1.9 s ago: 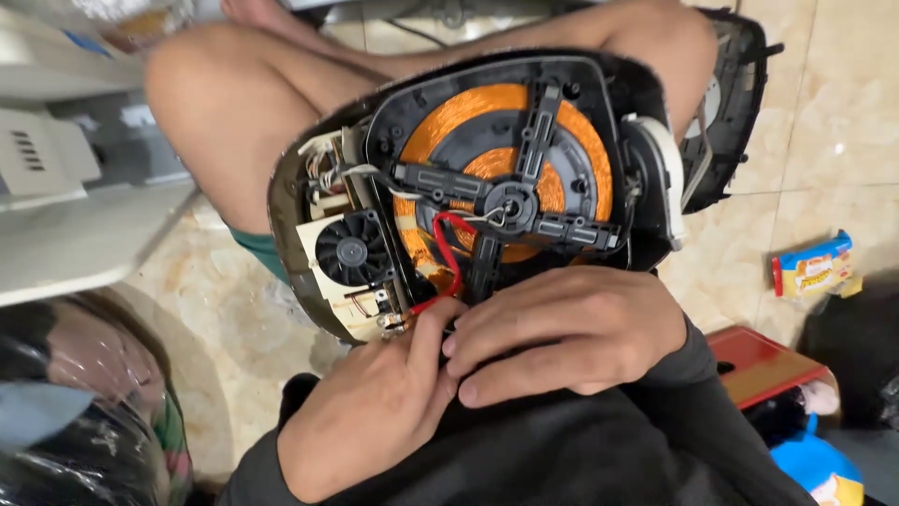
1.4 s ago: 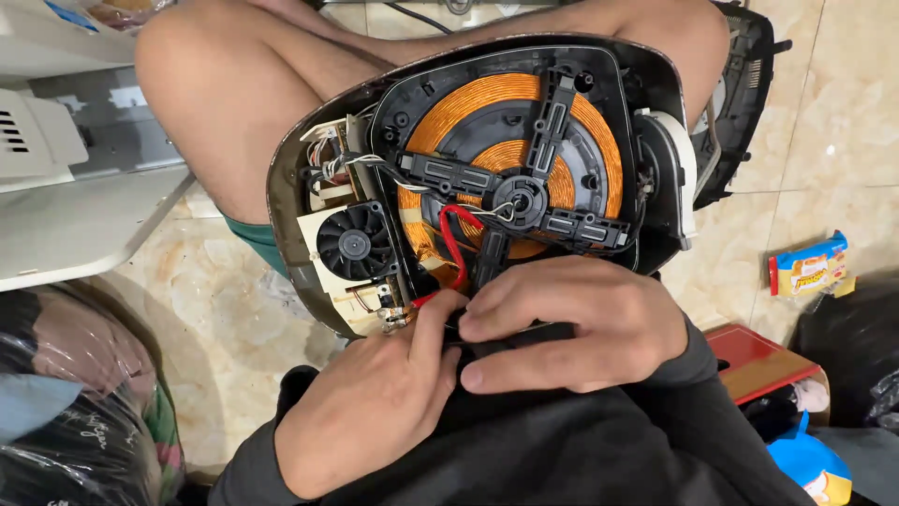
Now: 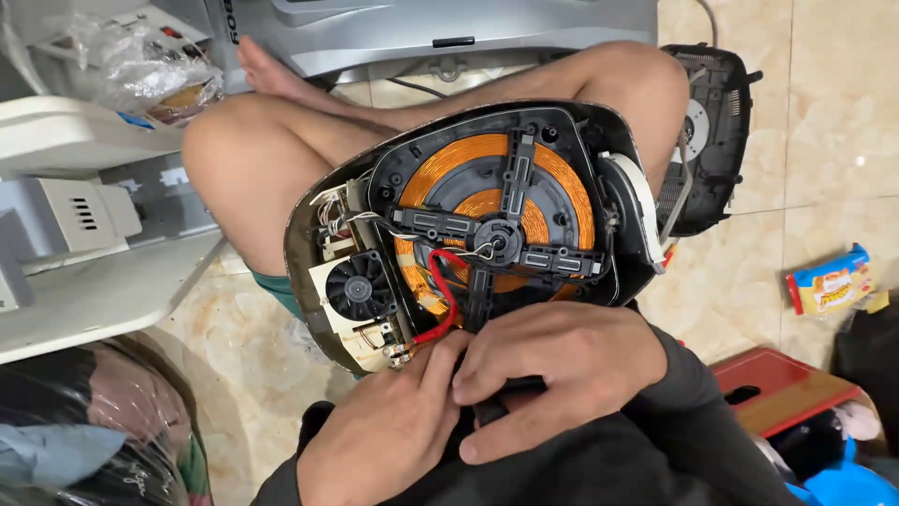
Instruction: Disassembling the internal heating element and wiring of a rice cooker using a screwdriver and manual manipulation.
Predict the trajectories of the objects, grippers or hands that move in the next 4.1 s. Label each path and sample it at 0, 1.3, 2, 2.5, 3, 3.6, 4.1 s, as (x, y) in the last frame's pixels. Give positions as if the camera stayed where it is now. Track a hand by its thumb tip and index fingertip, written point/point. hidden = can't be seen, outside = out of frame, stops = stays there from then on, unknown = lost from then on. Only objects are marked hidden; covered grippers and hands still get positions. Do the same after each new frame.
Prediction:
left hand: (451, 404)/(460, 333) (449, 408)/(456, 345) (444, 416)/(465, 337) (447, 418)/(463, 344) (453, 419)/(457, 342) (460, 417)/(469, 343) (470, 409)/(461, 338)
right hand: (491, 445)/(474, 422) (481, 456)/(478, 406) (467, 444)/(444, 446) (453, 453)/(444, 437) (449, 456)/(463, 423) (467, 456)/(430, 467) (457, 437)/(438, 438)

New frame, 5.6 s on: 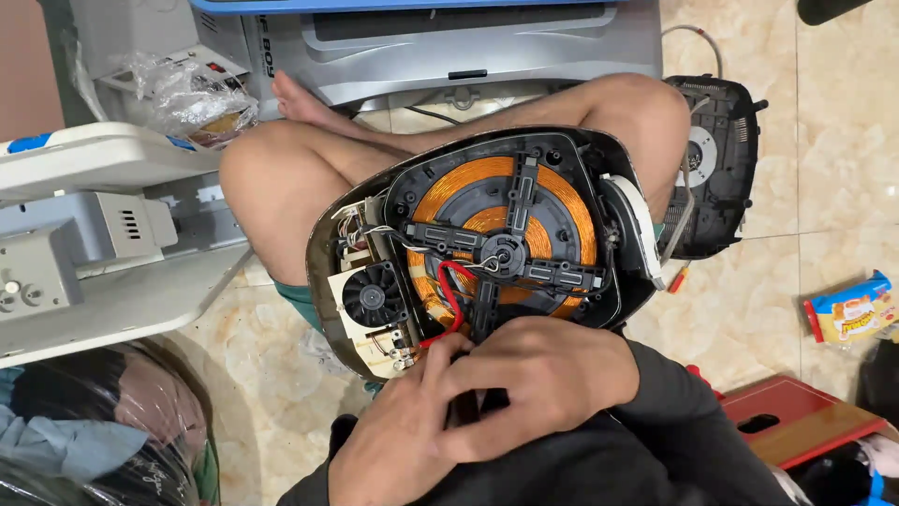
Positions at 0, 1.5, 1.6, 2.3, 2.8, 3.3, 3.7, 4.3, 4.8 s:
black-handled screwdriver: (468, 403) (475, 373) stops
left hand: (484, 425)/(470, 349) (464, 418)/(462, 342) (459, 421)/(463, 342) (467, 421)/(467, 341) (469, 426)/(465, 344) stops
right hand: (462, 435)/(455, 416) (462, 431)/(472, 425) (460, 431)/(469, 430) (461, 432)/(478, 433) (465, 421)/(474, 422) (463, 427)/(473, 431) (462, 433)/(477, 434) stops

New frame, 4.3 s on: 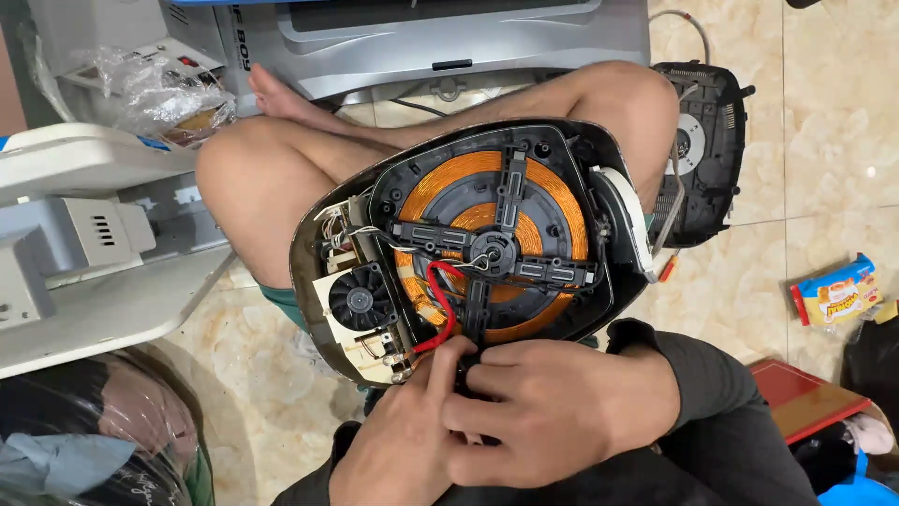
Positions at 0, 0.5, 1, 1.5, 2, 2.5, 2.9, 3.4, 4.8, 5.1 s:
black-handled screwdriver: (465, 377) (465, 374) (463, 374) (466, 373) (465, 374) (463, 389) (510, 414) (610, 425) (614, 300) (631, 285)
small metal screw: hidden hidden hidden hidden hidden hidden hidden (470, 404) (466, 344) (455, 356)
left hand: (472, 427)/(467, 343) (470, 422)/(476, 345) (470, 418)/(470, 343) (464, 418)/(469, 337) (469, 420)/(473, 344) (464, 421)/(470, 341) (470, 412)/(462, 361) (473, 406)/(463, 411) (453, 373)/(449, 372) (447, 370)/(435, 382)
right hand: (459, 435)/(476, 436) (459, 435)/(476, 434) (459, 432)/(478, 429) (464, 433)/(476, 432) (462, 428)/(479, 430) (454, 443)/(483, 445) (511, 480)/(513, 461) (632, 476)/(735, 479) (670, 309)/(762, 250) (708, 308)/(790, 246)

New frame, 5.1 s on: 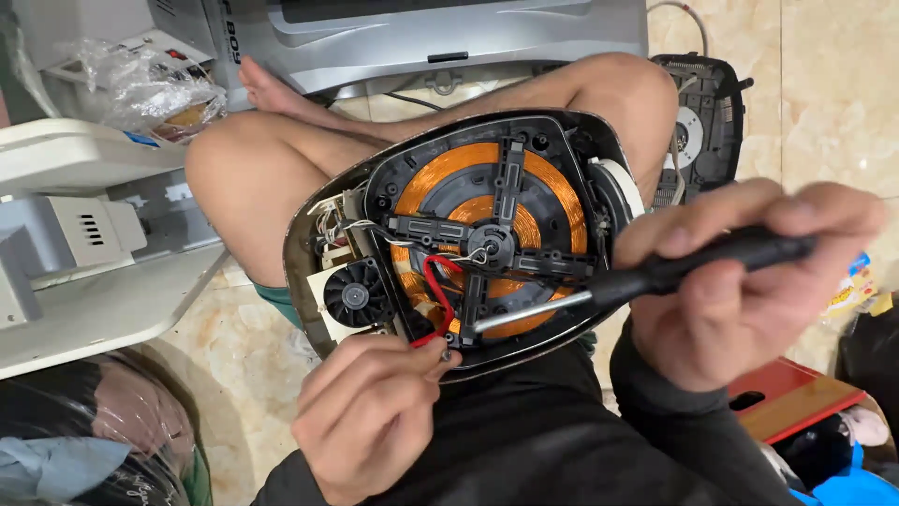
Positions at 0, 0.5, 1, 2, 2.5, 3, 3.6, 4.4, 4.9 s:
opened rice cooker with copper coil: (465, 245) (465, 245) (465, 245) (465, 245) (465, 245) (469, 258) (463, 264) (472, 264) (475, 253)
black-handled screwdriver: (625, 284) (610, 271) (792, 234) (765, 106) (754, 58) (646, 119) (641, 178) (657, 205) (720, 291)
small metal screw: (447, 356) (480, 374) hidden hidden hidden hidden hidden hidden hidden
left hand: (439, 369)/(426, 382) (474, 426)/(462, 416) (445, 360)/(427, 380) (295, 254)/(281, 264) (274, 181)/(293, 159) (361, 121)/(414, 159) (396, 141)/(424, 169) (549, 178)/(552, 175) (542, 173)/(568, 161)
right hand: (702, 308)/(785, 245) (489, 388)/(470, 383) (721, 168)/(725, 176) (673, 119)/(690, 132) (723, 42)/(723, 32) (620, 111)/(610, 97) (639, 193)/(631, 189) (655, 221)/(653, 212) (810, 381)/(802, 290)

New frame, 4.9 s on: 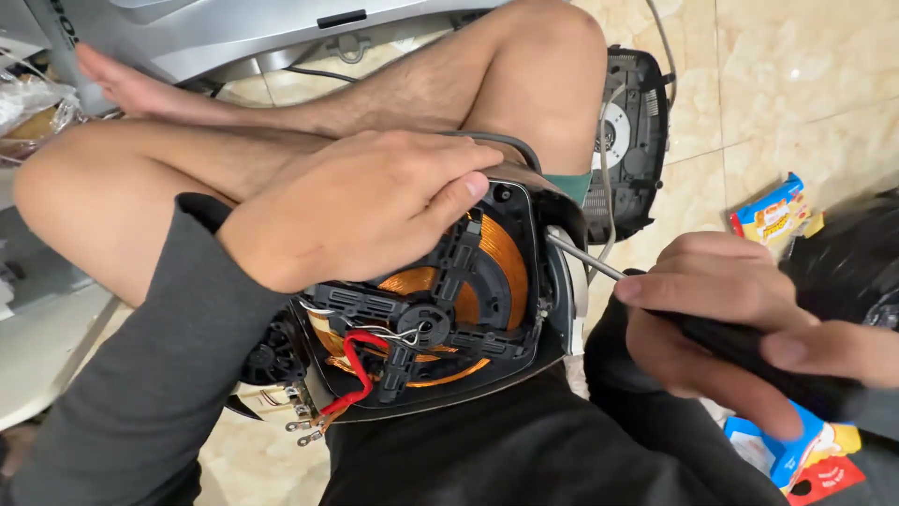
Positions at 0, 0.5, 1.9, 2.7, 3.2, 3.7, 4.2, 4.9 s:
black-handled screwdriver: (688, 323) (627, 284) (590, 250) (605, 242) (602, 239) (596, 226) (610, 236) (606, 254)
left hand: (470, 185)/(503, 159) (473, 199)/(489, 177) (465, 179)/(491, 159) (467, 176)/(492, 158) (469, 173)/(489, 157) (468, 175)/(488, 158) (469, 180)/(496, 159) (468, 185)/(492, 170)
right hand: (791, 437)/(786, 333) (629, 333)/(658, 267) (558, 276)/(589, 240) (564, 258)/(598, 227) (558, 253)/(597, 226) (546, 248)/(584, 175) (572, 255)/(618, 183) (573, 272)/(610, 223)

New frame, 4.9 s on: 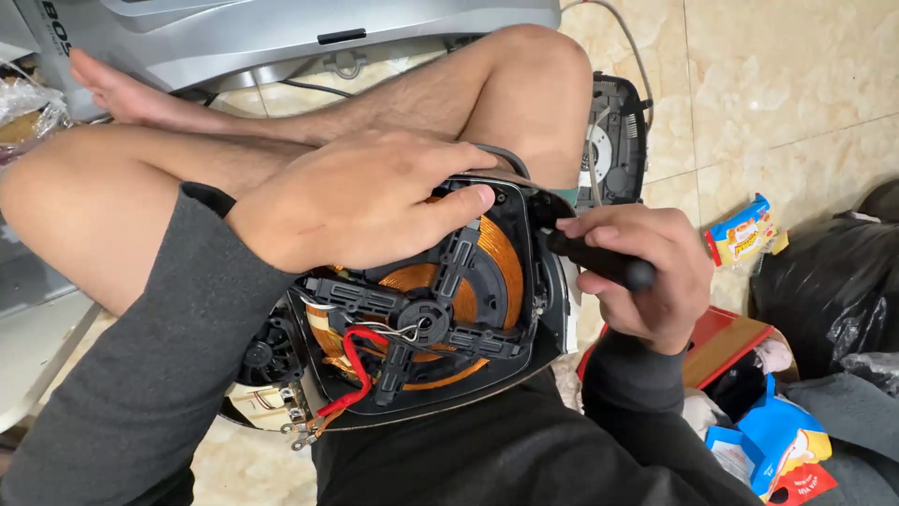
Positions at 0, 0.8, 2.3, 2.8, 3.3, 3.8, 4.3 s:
black-handled screwdriver: (598, 260) (597, 263) (603, 262) (592, 263) (593, 267) (584, 273) (572, 266)
right hand: (567, 277)/(601, 231) (566, 278)/(598, 234) (595, 278)/(663, 262) (577, 278)/(634, 262) (577, 284)/(641, 270) (573, 279)/(603, 278) (566, 270)/(589, 266)

